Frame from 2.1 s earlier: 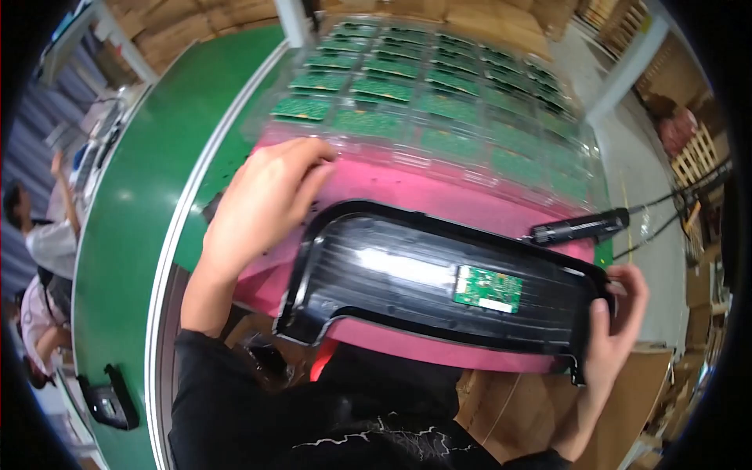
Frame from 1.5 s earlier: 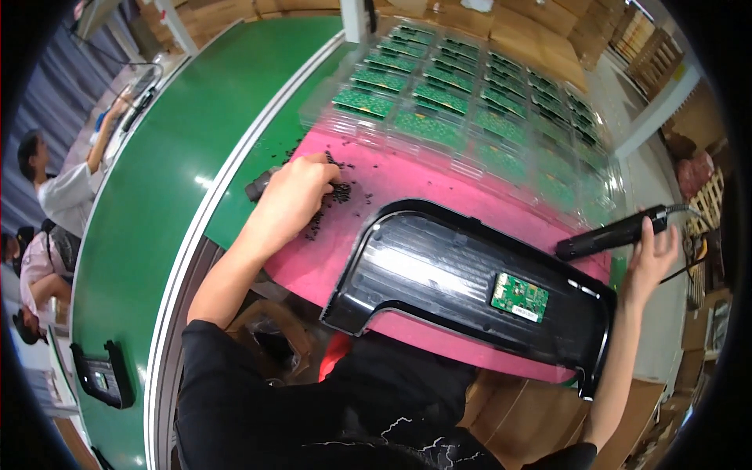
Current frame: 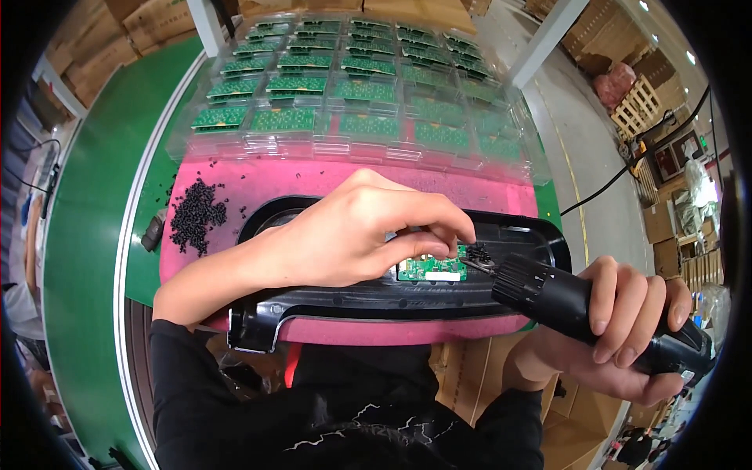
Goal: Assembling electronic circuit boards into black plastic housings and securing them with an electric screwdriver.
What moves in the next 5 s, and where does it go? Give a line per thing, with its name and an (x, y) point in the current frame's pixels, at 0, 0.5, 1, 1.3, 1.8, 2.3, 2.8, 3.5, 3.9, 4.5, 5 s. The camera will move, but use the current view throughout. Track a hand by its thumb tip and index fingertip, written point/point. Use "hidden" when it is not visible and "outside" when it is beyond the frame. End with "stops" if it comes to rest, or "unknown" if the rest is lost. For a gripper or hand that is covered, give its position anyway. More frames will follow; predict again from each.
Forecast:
black electric screwdriver: (593, 315) (588, 307) (582, 261) (565, 234) (553, 217) (556, 246) (533, 289) (511, 238) (495, 215) (518, 240) (541, 266)
left hand: (438, 246)/(460, 228) (440, 264)/(460, 234) (419, 233)/(421, 224) (401, 281)/(405, 264) (381, 277)/(402, 263) (395, 273)/(401, 260) (421, 271)/(424, 255) (406, 235)/(399, 222) (402, 224)/(393, 211) (408, 248)/(411, 232) (418, 249)/(427, 234)
right hand: (664, 395)/(674, 317) (662, 387)/(664, 301) (649, 294)/(604, 223) (602, 230)/(555, 201) (581, 208)/(536, 192) (628, 257)/(580, 213) (634, 370)/(616, 281) (597, 266)/(526, 201) (532, 212)/(474, 188) (636, 266)/(570, 202) (665, 306)/(615, 231)

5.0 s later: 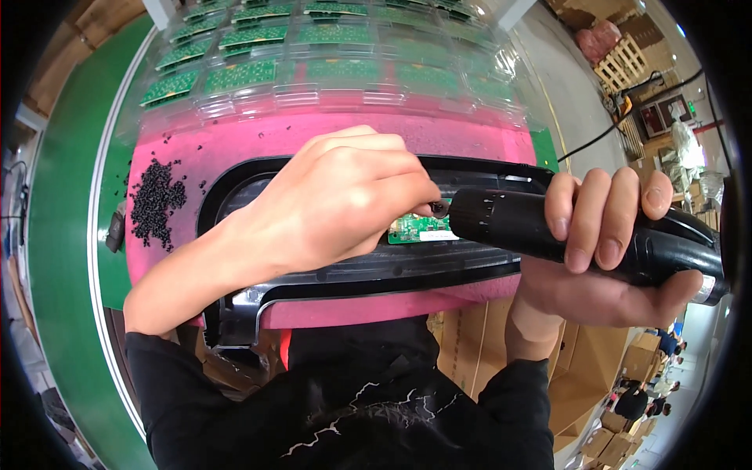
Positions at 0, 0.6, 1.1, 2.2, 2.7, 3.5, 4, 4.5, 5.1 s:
black electric screwdriver: (582, 235) (577, 207) (585, 202) (568, 170) (565, 167) (595, 227) (589, 265) (580, 262) (544, 252)
left hand: (409, 209)/(419, 189) (390, 195)/(385, 185) (384, 197)/(382, 185) (386, 197)/(383, 187) (388, 199)/(383, 189) (409, 221)/(410, 207) (420, 224)/(424, 210) (415, 228)/(418, 209) (393, 240)/(397, 220)
right hand: (703, 289)/(659, 194) (629, 209)/(567, 172) (648, 212)/(579, 162) (625, 175)/(551, 138) (593, 182)/(525, 141) (696, 284)/(655, 198) (684, 354)/(679, 264) (675, 361)/(666, 261) (645, 338)/(596, 226)

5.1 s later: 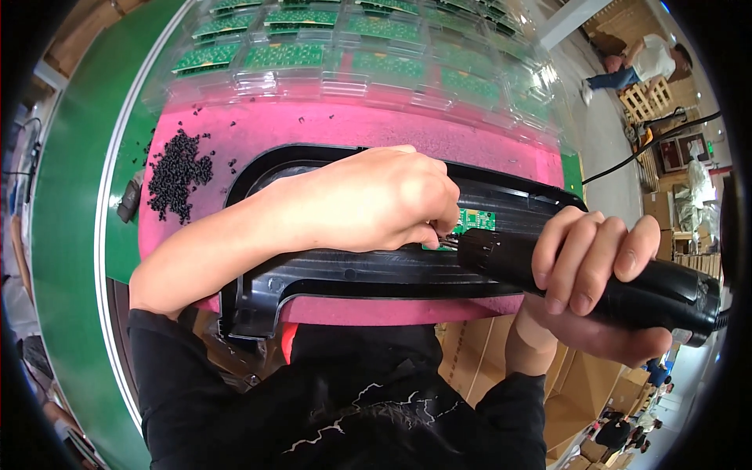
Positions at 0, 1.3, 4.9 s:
black electric screwdriver: (585, 277) (565, 229) (549, 153)
left hand: (430, 245)/(436, 226) (421, 211)/(440, 188) unknown
right hand: (658, 363)/(632, 260) (514, 289)/(500, 202) (503, 305)/(511, 315)

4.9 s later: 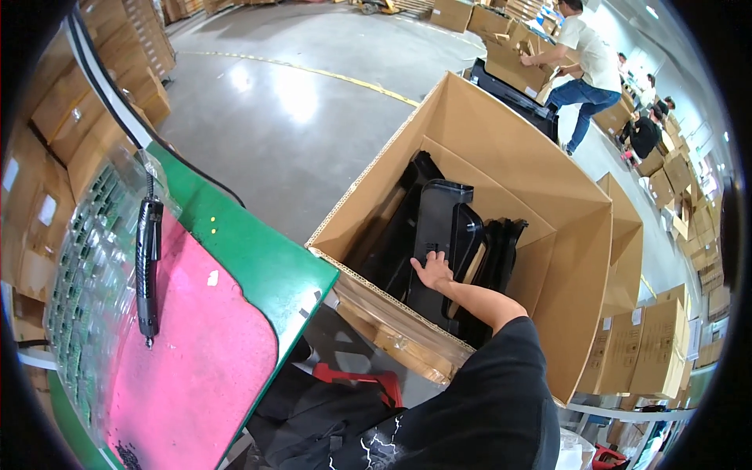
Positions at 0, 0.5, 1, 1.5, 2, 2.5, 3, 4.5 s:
black plastic housing: (437, 241) (439, 237) (438, 193) (209, 124) (98, 420) (166, 418) (173, 408) (167, 424)
right hand: (411, 266)/(432, 256) (403, 281)/(411, 277) (437, 206)/(433, 200) (411, 96)/(359, 93) (222, 446)/(117, 401) (255, 394)/(208, 408) (249, 405)/(202, 406) (238, 424)/(209, 435)

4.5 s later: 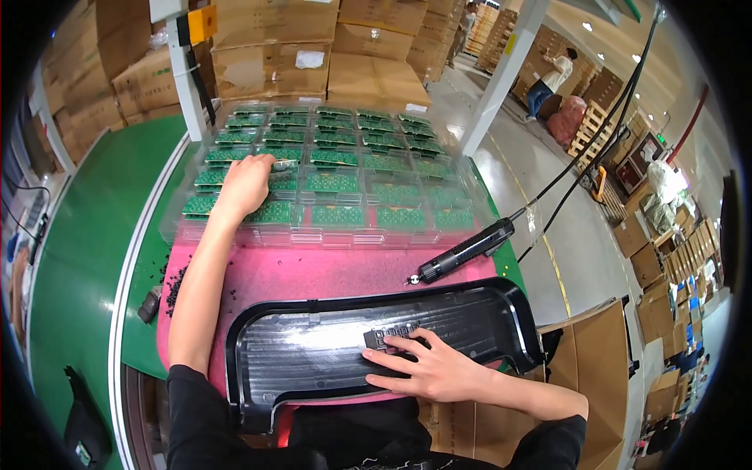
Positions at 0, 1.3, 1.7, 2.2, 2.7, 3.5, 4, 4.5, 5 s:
black electric screwdriver: (466, 251) (466, 251) (466, 251) (466, 251) (466, 251) (459, 226) (531, 329) (511, 345) (506, 353)
black plastic housing: (382, 343) (382, 343) (382, 343) (382, 343) (350, 349) (367, 352) stops
green circuit board: (280, 166) (410, 331) (398, 340) stops
left hand: (259, 175)/(271, 161) (371, 349)/(372, 314) (365, 360)/(361, 334) (365, 360)/(360, 333) (241, 240)/(237, 217) (231, 283)/(235, 275) (387, 321)/(385, 307) (386, 329)/(392, 322) (387, 334)/(391, 329)
right hand: (406, 388)/(373, 377) (441, 348)/(443, 308) (430, 355)/(425, 320) (430, 351)/(426, 316) (500, 304)/(505, 270) (469, 203)/(455, 197) (635, 355)/(593, 293) (610, 384)/(577, 320) (605, 395)/(577, 329)

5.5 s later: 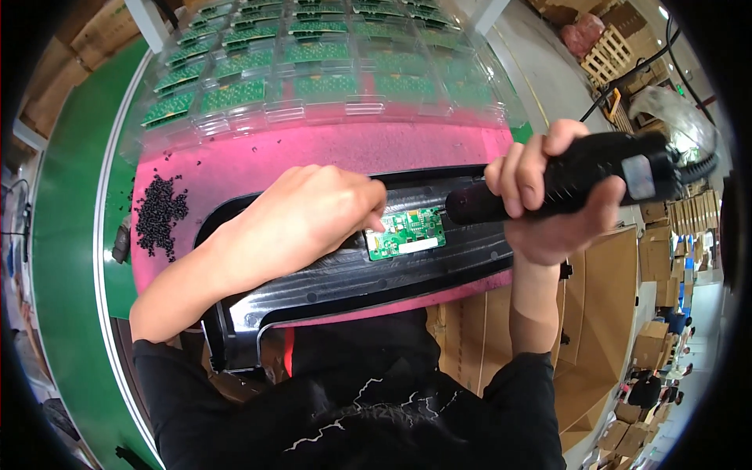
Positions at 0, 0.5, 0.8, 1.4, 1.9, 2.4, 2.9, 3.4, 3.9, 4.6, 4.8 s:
black electric screwdriver: (564, 182) (543, 172) (536, 158) (540, 242) (529, 234) (533, 252) (519, 210) (478, 180) (470, 167) (519, 272) (511, 282)
left hand: (374, 219)/(368, 208) (377, 273)/(365, 254) (366, 268)/(347, 253) (405, 253)/(393, 226) (399, 234)/(401, 207) (397, 243)/(398, 224) (343, 187)/(362, 173) (357, 185)/(362, 165) (359, 203)/(354, 188) (398, 271)/(385, 235) (397, 271)/(384, 247)
right hand: (637, 192)/(553, 139) (588, 172)/(516, 142) (553, 166)/(491, 137) (670, 295)/(636, 218) (670, 313)/(636, 209) (665, 335)/(644, 232) (642, 258)/(544, 159) (542, 176)/(446, 144) (494, 178)/(415, 142) (662, 347)/(642, 254) (648, 361)/(633, 270)

